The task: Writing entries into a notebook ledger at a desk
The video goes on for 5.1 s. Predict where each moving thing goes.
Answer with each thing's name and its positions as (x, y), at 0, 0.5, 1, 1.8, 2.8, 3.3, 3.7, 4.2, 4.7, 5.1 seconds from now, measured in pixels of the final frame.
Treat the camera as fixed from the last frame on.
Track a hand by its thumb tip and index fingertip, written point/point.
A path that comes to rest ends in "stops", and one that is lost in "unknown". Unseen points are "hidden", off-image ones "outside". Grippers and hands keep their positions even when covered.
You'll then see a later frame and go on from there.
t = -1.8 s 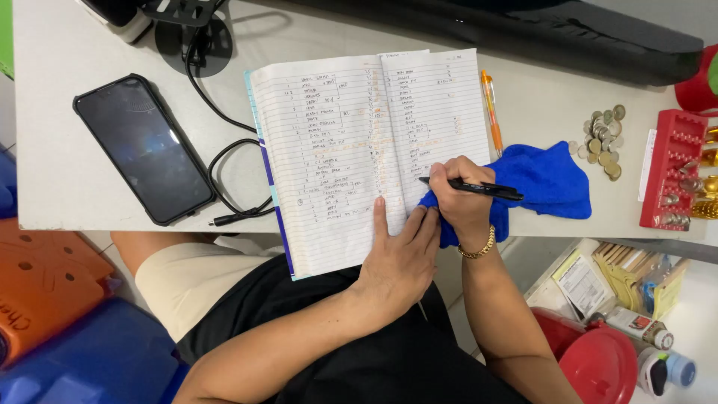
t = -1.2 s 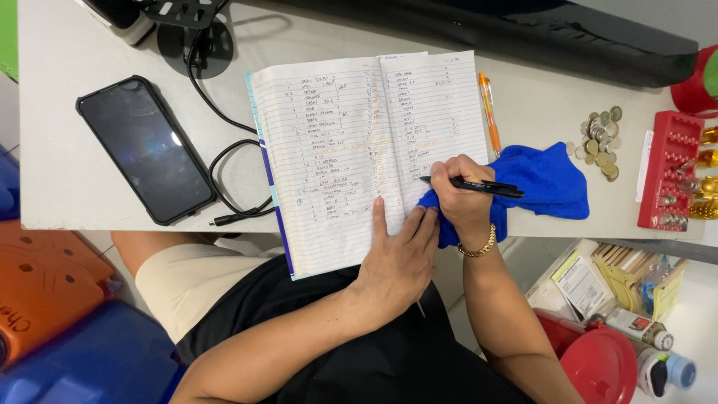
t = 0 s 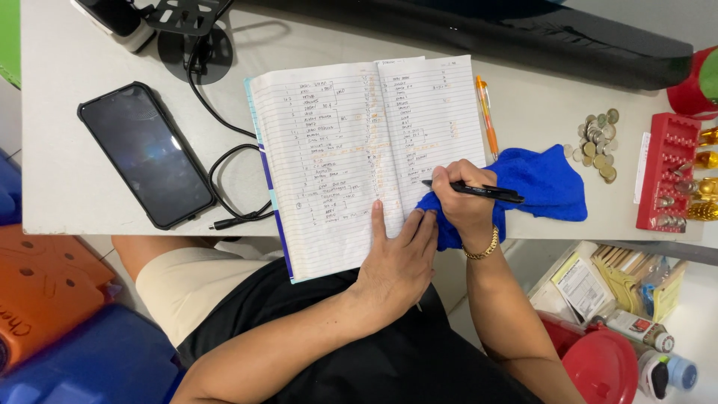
black pen: (475, 190) (476, 189) (480, 190) (480, 187) (457, 190) (472, 189) (468, 193) (470, 195) (478, 189) (493, 187)
left hand: (428, 271)/(433, 226) (429, 270)/(433, 226) (429, 270)/(432, 226) (430, 271)/(433, 225) (426, 274)/(433, 227) (424, 276)/(433, 226) (425, 276)/(435, 226) (425, 276)/(434, 226) (427, 277)/(436, 228) (439, 299)/(447, 260)
right hand: (440, 166)/(454, 192) (442, 163)/(456, 191) (445, 167)/(462, 194) (446, 164)/(461, 190) (423, 168)/(436, 194) (436, 167)/(449, 193) (434, 171)/(447, 197) (437, 171)/(451, 199) (442, 169)/(451, 192) (456, 160)/(461, 176)

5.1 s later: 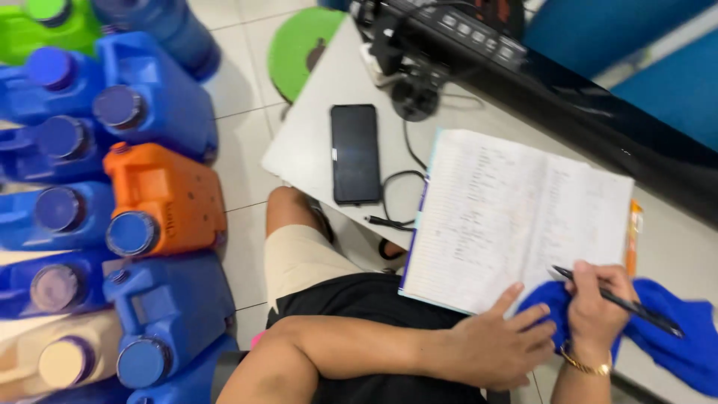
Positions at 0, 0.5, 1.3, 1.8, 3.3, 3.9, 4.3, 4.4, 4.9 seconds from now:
black pen: (616, 300) (589, 280) (593, 293) (594, 291) (593, 288) (590, 288) (589, 292) (591, 296) (588, 300)
left hand: (524, 378)/(550, 341) (517, 337)/(545, 325) (519, 353)/(545, 336) (520, 354)/(545, 336) (517, 349)/(541, 330) (516, 348)/(540, 330) (519, 344)/(540, 329) (524, 343)/(539, 332) (527, 336)/(535, 336)
right hand: (583, 259)/(583, 276) (585, 259)/(596, 269) (581, 263)/(590, 270) (582, 264)/(593, 270) (570, 258)/(586, 267) (567, 257)/(583, 266) (563, 267)/(584, 271) (562, 268)/(581, 274) (564, 264)/(573, 276)

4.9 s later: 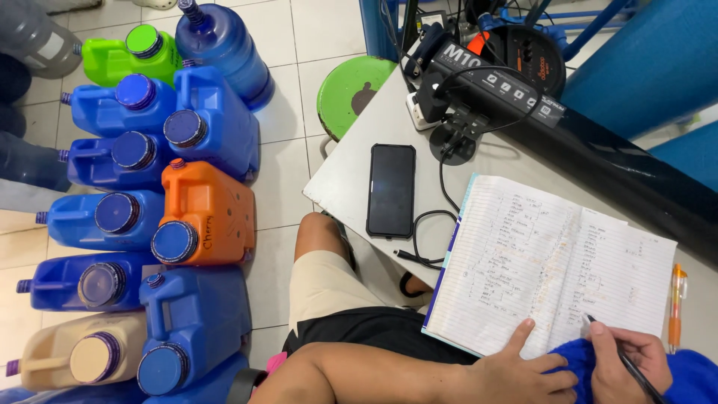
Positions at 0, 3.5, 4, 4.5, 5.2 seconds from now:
black pen: (626, 360) hidden hidden hidden (601, 320)

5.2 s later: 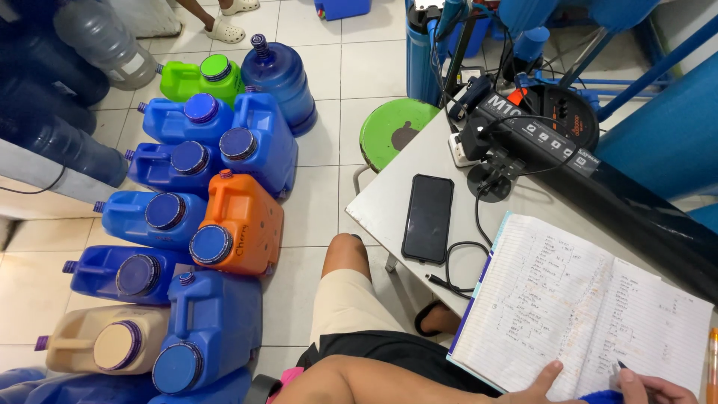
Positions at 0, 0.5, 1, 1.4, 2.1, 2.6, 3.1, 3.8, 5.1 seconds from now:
black pen: (635, 382) (646, 400) outside outside outside (647, 399) outside outside outside
left hand: outside/(593, 396) outside outside outside outside outside outside outside outside
right hand: (622, 365)/(639, 375) (624, 372)/(639, 385) (624, 370)/(637, 386) (626, 370)/(639, 384) (625, 377)/(640, 388) (618, 366)/(632, 378) (648, 381)/(665, 392) (633, 375)/(648, 387) (634, 375)/(645, 388)

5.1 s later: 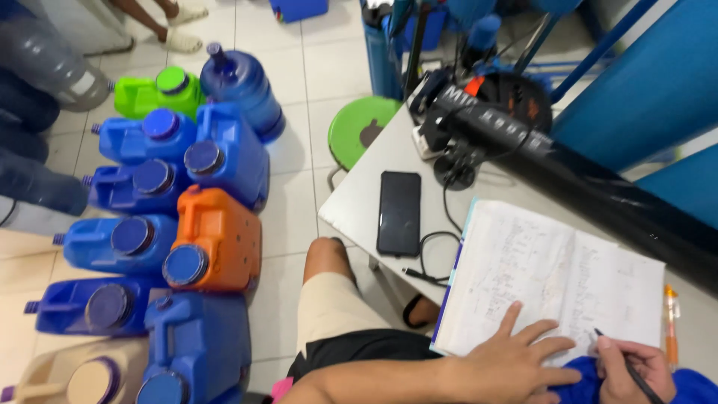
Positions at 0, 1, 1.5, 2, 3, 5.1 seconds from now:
black pen: (632, 369) hidden hidden (610, 350) (641, 387) hidden
left hand: (556, 400)/(579, 376) (543, 384)/(566, 360) (542, 395)/(571, 361) (541, 386)/(571, 368) (537, 396)/(581, 378) (540, 393)/(566, 362)

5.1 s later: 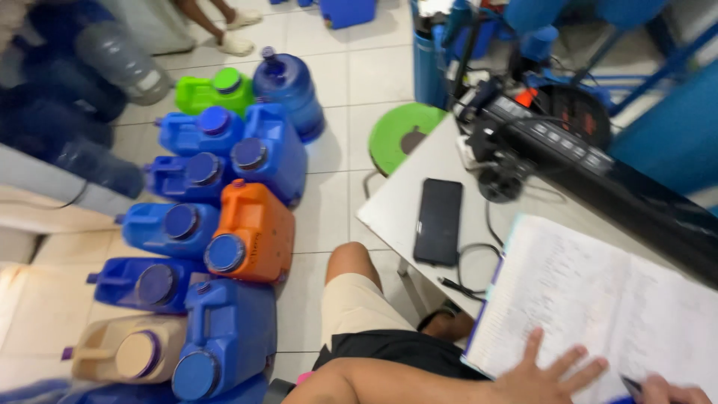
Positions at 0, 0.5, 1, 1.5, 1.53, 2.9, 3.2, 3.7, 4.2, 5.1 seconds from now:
left hand: outside/(611, 396) outside stops

